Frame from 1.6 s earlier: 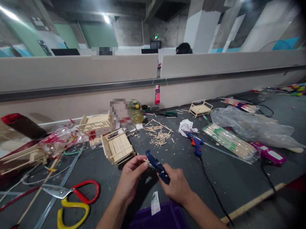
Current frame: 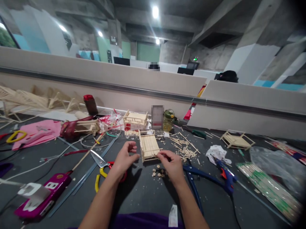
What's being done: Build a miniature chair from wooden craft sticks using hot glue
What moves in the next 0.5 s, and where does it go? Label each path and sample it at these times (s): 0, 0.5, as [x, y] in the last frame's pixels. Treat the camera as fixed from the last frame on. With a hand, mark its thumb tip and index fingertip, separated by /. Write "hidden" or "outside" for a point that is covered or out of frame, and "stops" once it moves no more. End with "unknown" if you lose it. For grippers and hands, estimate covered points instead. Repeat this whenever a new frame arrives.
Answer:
left hand: [142, 154]/[137, 145] [151, 160]/[140, 142]

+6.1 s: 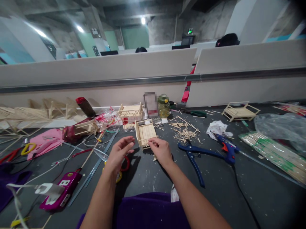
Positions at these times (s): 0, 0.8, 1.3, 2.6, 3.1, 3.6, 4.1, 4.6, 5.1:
left hand: [135, 142]/[134, 137] [144, 141]/[149, 127] [144, 142]/[149, 127] stops
right hand: [149, 143]/[147, 143] [150, 143]/[147, 141] [158, 140]/[158, 138] [152, 143]/[149, 143] stops

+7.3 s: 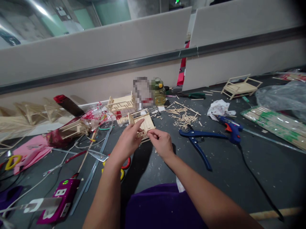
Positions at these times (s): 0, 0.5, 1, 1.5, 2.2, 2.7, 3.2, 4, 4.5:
right hand: [149, 134]/[146, 136] [149, 134]/[147, 136] [151, 133]/[148, 135] [151, 135]/[148, 136] [150, 134]/[147, 135] [150, 135]/[147, 135] [152, 133]/[149, 134] [157, 132]/[154, 130] [159, 130]/[155, 128]

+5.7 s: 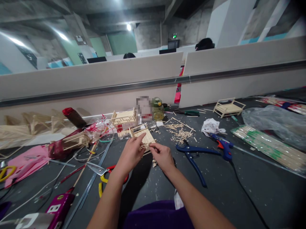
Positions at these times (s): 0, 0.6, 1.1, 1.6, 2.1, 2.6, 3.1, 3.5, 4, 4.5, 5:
purple cloth with white tag: [152, 216] [152, 216] [152, 216] [152, 216] outside [143, 228] [144, 219] stops
left hand: [143, 147]/[146, 134] [134, 150]/[135, 136] [139, 154]/[134, 152] [136, 152]/[133, 156] [139, 214]/[142, 220] [148, 181]/[147, 185] [144, 153]/[142, 130] [144, 149]/[146, 131] stops
right hand: [151, 148]/[148, 147] [148, 146]/[146, 148] [148, 146]/[146, 147] [148, 146]/[147, 147] [149, 146]/[147, 147] [148, 146]/[146, 147] [149, 146]/[146, 148] [150, 146]/[146, 147] [149, 146]/[146, 147] [168, 134]/[165, 137] [159, 141]/[156, 139]

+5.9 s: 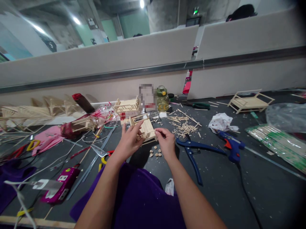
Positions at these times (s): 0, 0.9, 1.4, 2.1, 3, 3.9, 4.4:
left hand: [143, 138]/[144, 122] [142, 138]/[145, 122] [143, 138]/[145, 122] [143, 138]/[145, 122] [136, 145]/[130, 126] [145, 137]/[137, 131] [146, 136]/[141, 130]
right hand: [157, 132]/[154, 131] [157, 132]/[154, 130] [157, 133]/[154, 131] [150, 137]/[147, 137] [145, 137]/[144, 139] [149, 133]/[150, 135] [153, 131]/[152, 133]

